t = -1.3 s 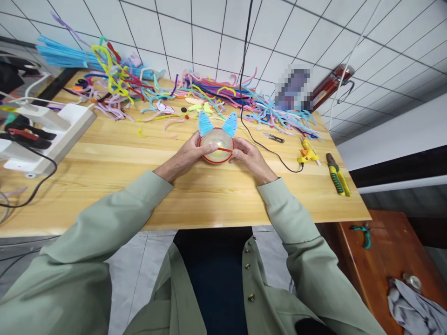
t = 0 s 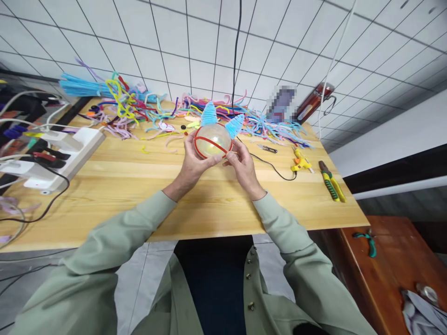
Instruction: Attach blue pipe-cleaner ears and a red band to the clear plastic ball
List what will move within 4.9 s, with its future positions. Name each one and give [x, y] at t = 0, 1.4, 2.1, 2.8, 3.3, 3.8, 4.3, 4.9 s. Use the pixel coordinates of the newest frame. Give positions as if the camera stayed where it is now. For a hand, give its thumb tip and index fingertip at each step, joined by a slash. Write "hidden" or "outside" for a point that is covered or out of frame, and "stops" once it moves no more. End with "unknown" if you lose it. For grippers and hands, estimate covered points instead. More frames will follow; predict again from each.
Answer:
clear plastic ball with blue ears and red band: [213, 142] [221, 137] [224, 140] [224, 142] [208, 140] [210, 148] stops
yellow hot glue gun: [301, 163] [301, 163] [301, 163] [301, 163] [301, 163] [304, 160] [290, 157] [254, 150]
left hand: [220, 161]/[199, 132] [233, 152]/[204, 127] [238, 159]/[205, 126] [235, 162]/[203, 131] [221, 158]/[194, 130] [220, 167]/[193, 135] stops
right hand: [226, 152]/[227, 138] [234, 150]/[238, 142] [230, 148]/[239, 140] [230, 148]/[238, 141] [275, 158]/[275, 156] [296, 159]/[304, 171] unknown

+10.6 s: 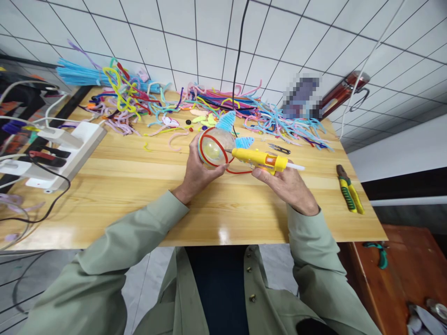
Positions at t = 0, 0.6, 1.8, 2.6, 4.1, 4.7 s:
yellow hot glue gun: [261, 159] [261, 159] [261, 159] [261, 159] [262, 158] [299, 139]
right hand: [248, 169]/[250, 168] [248, 169]/[250, 167] [248, 169]/[249, 167] [248, 169]/[248, 167] [249, 168]/[248, 169] [302, 143]/[283, 150]

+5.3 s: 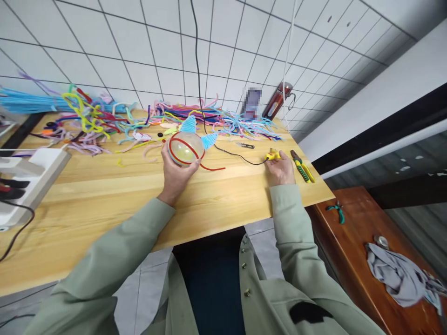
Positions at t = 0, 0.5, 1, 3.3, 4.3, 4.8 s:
clear plastic ball with blue ears and red band: [186, 148] [187, 148] [184, 148] [192, 152] [196, 154] [195, 157]
left hand: [200, 161]/[172, 140] [202, 161]/[170, 140] [200, 160]/[167, 142] [199, 162]/[180, 149] [210, 169]/[179, 147] [177, 145]/[184, 149]
right hand: [278, 150]/[276, 151] [227, 161]/[229, 161] [203, 157]/[207, 154] [202, 162]/[205, 150] [203, 160]/[208, 154] [201, 165]/[205, 154]

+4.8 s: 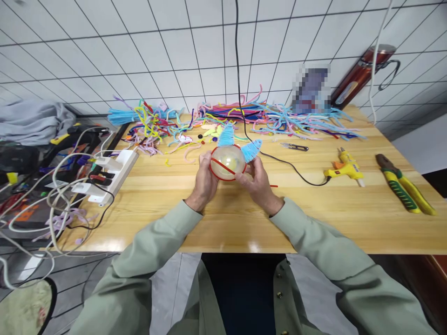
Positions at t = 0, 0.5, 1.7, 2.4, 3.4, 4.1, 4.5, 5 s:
left hand: [209, 149]/[217, 153] [213, 152]/[214, 155] [217, 156]/[216, 157] [228, 167]/[220, 148] [230, 166]/[219, 150] [230, 167]/[219, 149] [229, 167]/[222, 148] [232, 170]/[222, 148]

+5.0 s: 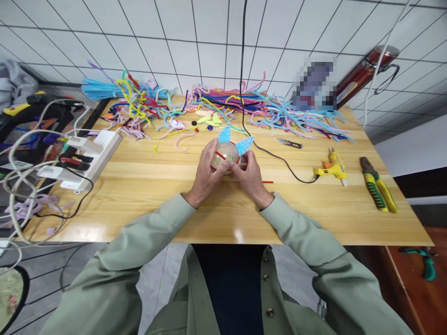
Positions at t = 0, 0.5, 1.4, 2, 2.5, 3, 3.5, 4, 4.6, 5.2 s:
left hand: [227, 162]/[218, 138] [226, 159]/[220, 138] [208, 150]/[215, 149] [209, 149]/[213, 148] [208, 163]/[210, 157] [215, 167]/[213, 154] [223, 172]/[216, 146] [222, 165]/[213, 140] [223, 165]/[210, 135] [223, 167]/[208, 137]

